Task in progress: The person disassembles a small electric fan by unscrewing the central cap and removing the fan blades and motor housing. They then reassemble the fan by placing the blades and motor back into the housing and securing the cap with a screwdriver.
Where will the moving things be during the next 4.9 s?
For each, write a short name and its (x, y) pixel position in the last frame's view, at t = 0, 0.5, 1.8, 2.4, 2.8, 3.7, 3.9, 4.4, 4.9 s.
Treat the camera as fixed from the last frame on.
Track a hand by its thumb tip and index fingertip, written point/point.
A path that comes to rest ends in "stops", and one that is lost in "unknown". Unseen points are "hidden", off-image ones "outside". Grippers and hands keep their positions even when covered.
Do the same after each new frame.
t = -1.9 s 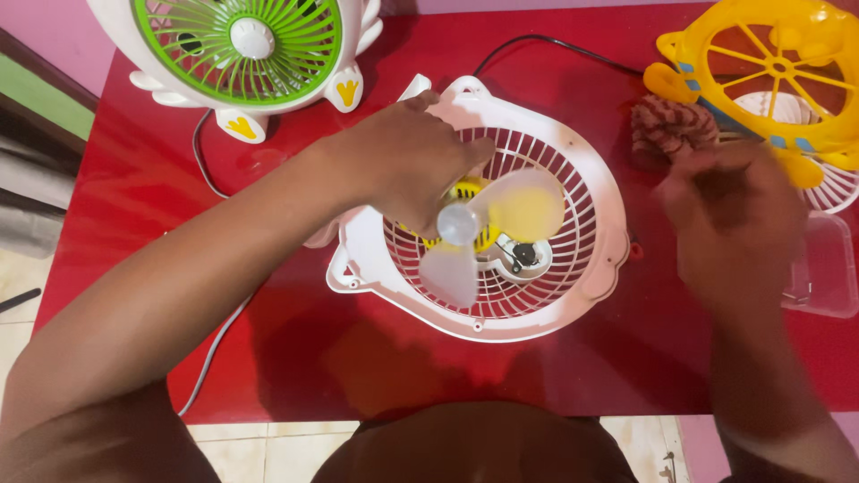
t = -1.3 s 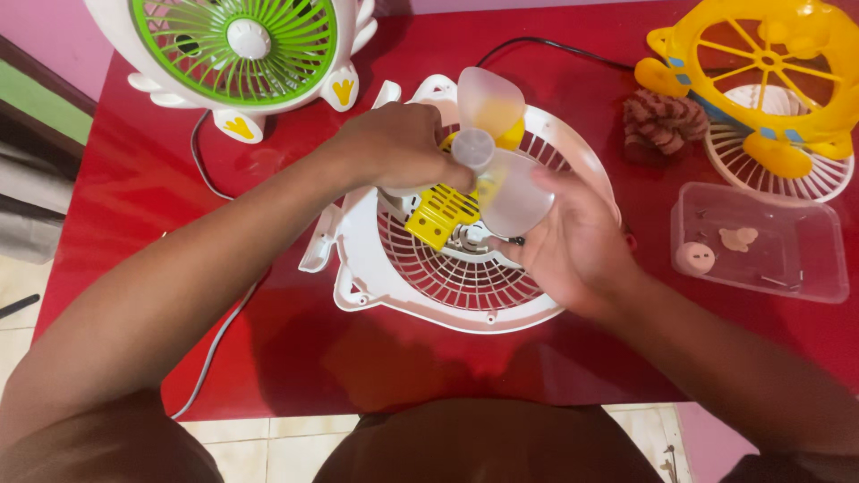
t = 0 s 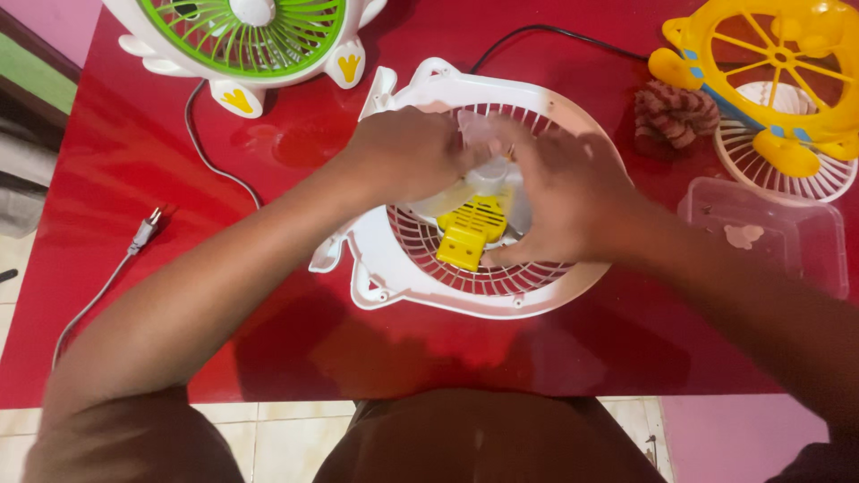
fan motor with yellow cover and translucent blades: (478, 201) (472, 199) (478, 149) (482, 158) (485, 168) (479, 174) (482, 172) (477, 183) (477, 189)
left hand: (498, 150)/(450, 158) (465, 252)/(443, 140) (478, 202)/(489, 75) (463, 225)/(469, 89) (464, 234)/(460, 114) (458, 222)/(436, 119) (460, 216)/(436, 122) (462, 246)/(452, 109) (466, 254)/(463, 101)
right hand: (498, 254)/(497, 119) (496, 252)/(470, 120) (515, 210)/(524, 162) (492, 213)/(478, 160) (492, 227)/(485, 162) (484, 239)/(492, 165) (482, 237)/(501, 149) (483, 247)/(501, 161) (487, 245)/(495, 157)

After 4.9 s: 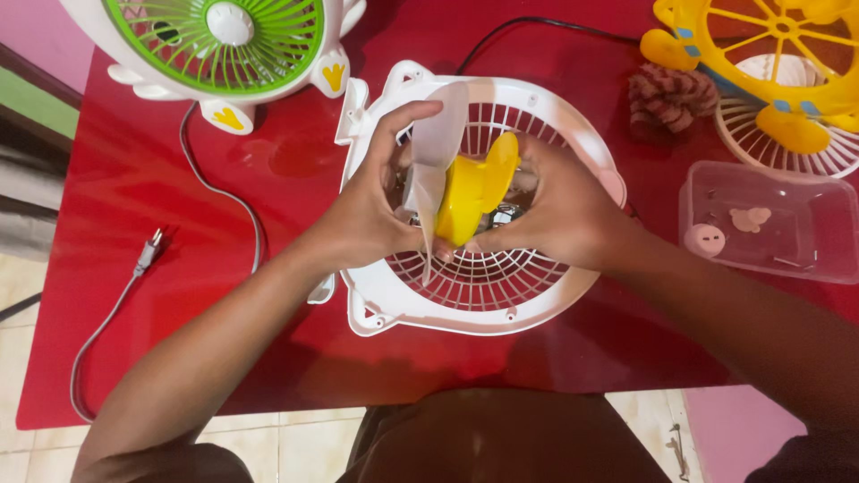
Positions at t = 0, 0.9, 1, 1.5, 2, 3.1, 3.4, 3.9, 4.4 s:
fan motor with yellow cover and translucent blades: (460, 190) (439, 202) (443, 197) (490, 172) (486, 190) (519, 222) (516, 219) (497, 205) (472, 186)
left hand: (454, 257)/(438, 103) (364, 201)/(388, 150) (374, 195)/(392, 150) (422, 235)/(448, 123) (448, 235)/(454, 135) (458, 255)/(483, 175) (454, 247)/(480, 173) (453, 259)/(454, 156) (451, 248)/(443, 151)
right hand: (475, 246)/(478, 156) (482, 254)/(481, 171) (481, 245)/(476, 157) (525, 218)/(516, 130) (525, 218)/(521, 140) (548, 221)/(504, 158) (543, 218)/(509, 157) (562, 192)/(524, 146) (573, 189)/(578, 110)

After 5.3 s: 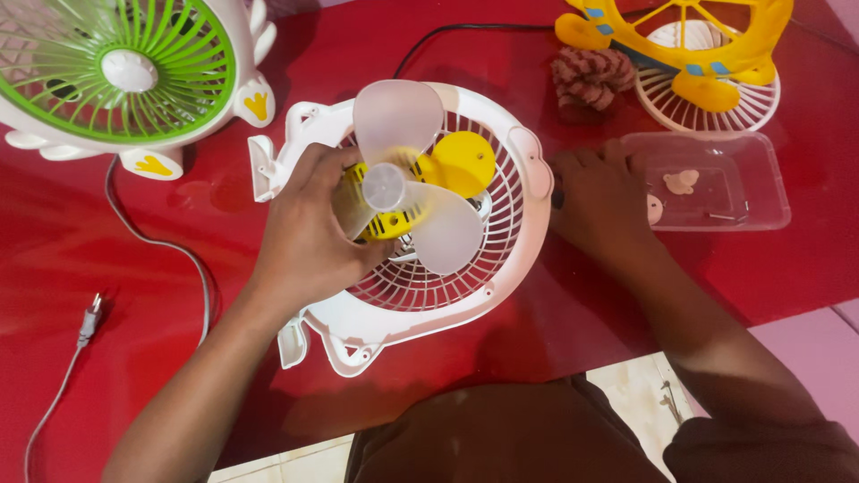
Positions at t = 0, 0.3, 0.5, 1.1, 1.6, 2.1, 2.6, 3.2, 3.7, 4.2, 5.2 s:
fan motor with yellow cover and translucent blades: (400, 190) (381, 182) (375, 179) (377, 182) (360, 174) (357, 176) (363, 175) (370, 175) (380, 166) (379, 175) (402, 227)
white fan housing with grille: (413, 217) (413, 217) (413, 217) (413, 217) (413, 217) (413, 217) (413, 217) (413, 217) (413, 217) (413, 211) (404, 167)
long metal screw: (722, 216) hidden hidden hidden (473, 176) (433, 185) (434, 187) hidden hidden (680, 214) (680, 214)
left hand: (392, 247)/(365, 155) (384, 245)/(361, 158) (385, 244)/(360, 157) (364, 234)/(371, 167) (340, 208)/(365, 172) (334, 211)/(354, 167) (338, 212)/(357, 174) (346, 212)/(362, 169) (366, 232)/(360, 155) (401, 236)/(360, 146) (372, 209)/(392, 234)
right hand: (543, 201)/(555, 165) (698, 180)/(707, 172) (733, 210)/(719, 204) (698, 202)/(696, 178) (460, 192)/(460, 182) (434, 190)/(435, 182) (435, 187)/(438, 187) (698, 185)/(700, 185) (609, 167)/(604, 149) (505, 152)/(511, 138) (508, 167)/(529, 148)

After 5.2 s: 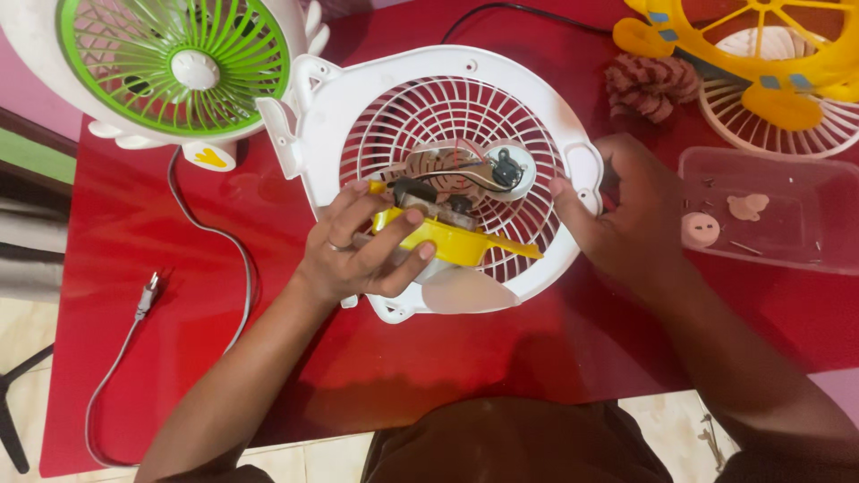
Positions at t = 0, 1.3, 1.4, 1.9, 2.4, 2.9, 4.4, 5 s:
fan motor with yellow cover and translucent blades: (440, 237) (434, 169) (430, 159) (433, 137) (427, 142) (424, 151) (453, 165) (457, 172)
left hand: (412, 216)/(430, 245) (408, 143)/(422, 179) (390, 135)/(414, 169) (390, 188)/(361, 97) (468, 225)/(342, 106) (412, 187)/(337, 96) (445, 203)/(425, 124) (438, 214)/(421, 135)
right hand: (556, 183)/(580, 164) (451, 220)/(413, 144) (448, 211)/(408, 132) (414, 138)/(424, 76) (411, 103)/(440, 87) (439, 91)/(438, 116) (482, 201)/(442, 127) (592, 220)/(613, 207)

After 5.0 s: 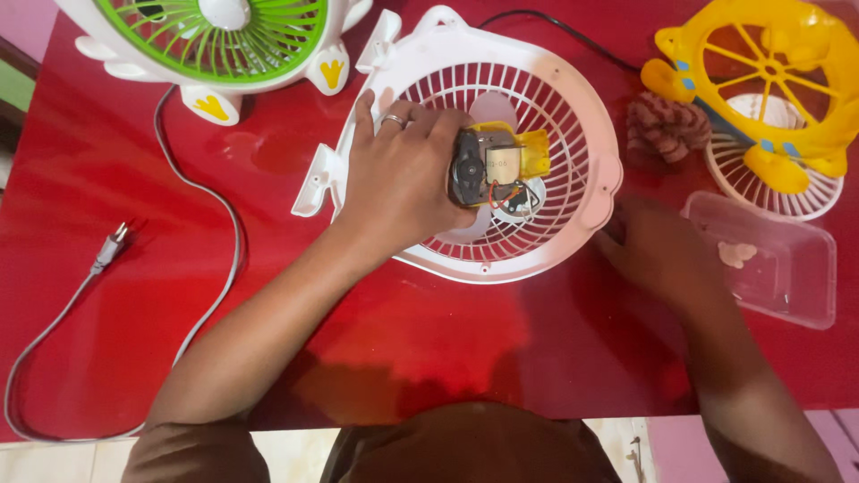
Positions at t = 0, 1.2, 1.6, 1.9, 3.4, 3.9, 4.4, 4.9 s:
fan motor with yellow cover and translucent blades: (491, 164) (478, 159) (485, 157) (482, 163) (474, 142) stops
red and black screwdriver: (615, 225) (534, 96) (692, 46) (660, 64) (494, 113) (525, 93) (530, 102) (536, 101)
left hand: (462, 204)/(463, 120) (463, 210)/(453, 121) (469, 209)/(453, 118) (469, 210)/(453, 115) (460, 191)/(446, 110) (472, 224)/(467, 90) (485, 185)/(463, 109) (469, 165)/(454, 111)
right hand: (597, 232)/(617, 223) (492, 130)/(503, 88) (491, 132)/(518, 81) (501, 127)/(521, 90) (466, 171)/(516, 112) (467, 155)/(524, 102) (461, 158)/(521, 120) (460, 158)/(514, 108)

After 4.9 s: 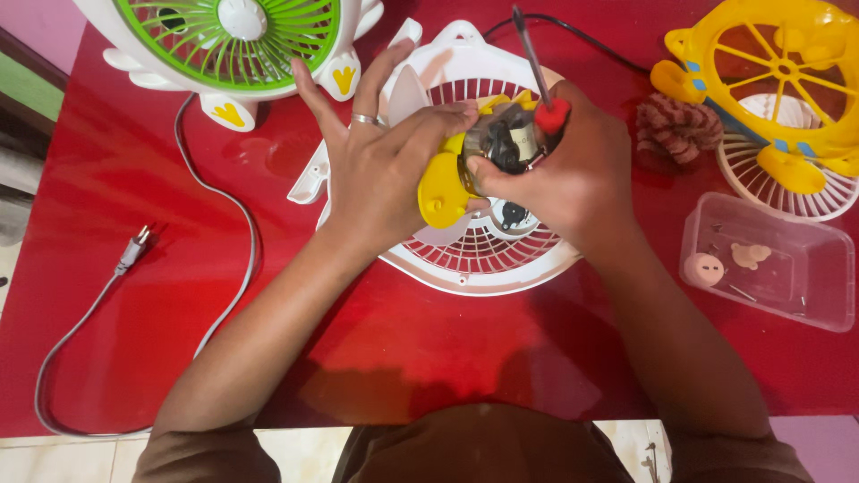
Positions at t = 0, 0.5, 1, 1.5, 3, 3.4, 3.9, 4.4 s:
red and black screwdriver: (550, 114) (554, 114) (558, 112) (553, 124) (534, 135) (534, 123) (519, 136) (529, 134)
left hand: (483, 173)/(471, 121) (476, 159)/(470, 138) (451, 147)/(458, 138) (472, 200)/(475, 113) (473, 221)/(477, 108) (477, 230)/(468, 112) (456, 204)/(469, 109) (474, 203)/(456, 115)
right hand: (474, 166)/(528, 120) (474, 174)/(529, 130) (481, 177)/(531, 125) (495, 192)/(508, 119) (485, 199)/(509, 134) (477, 180)/(522, 139) (474, 178)/(520, 144) (482, 184)/(520, 130)

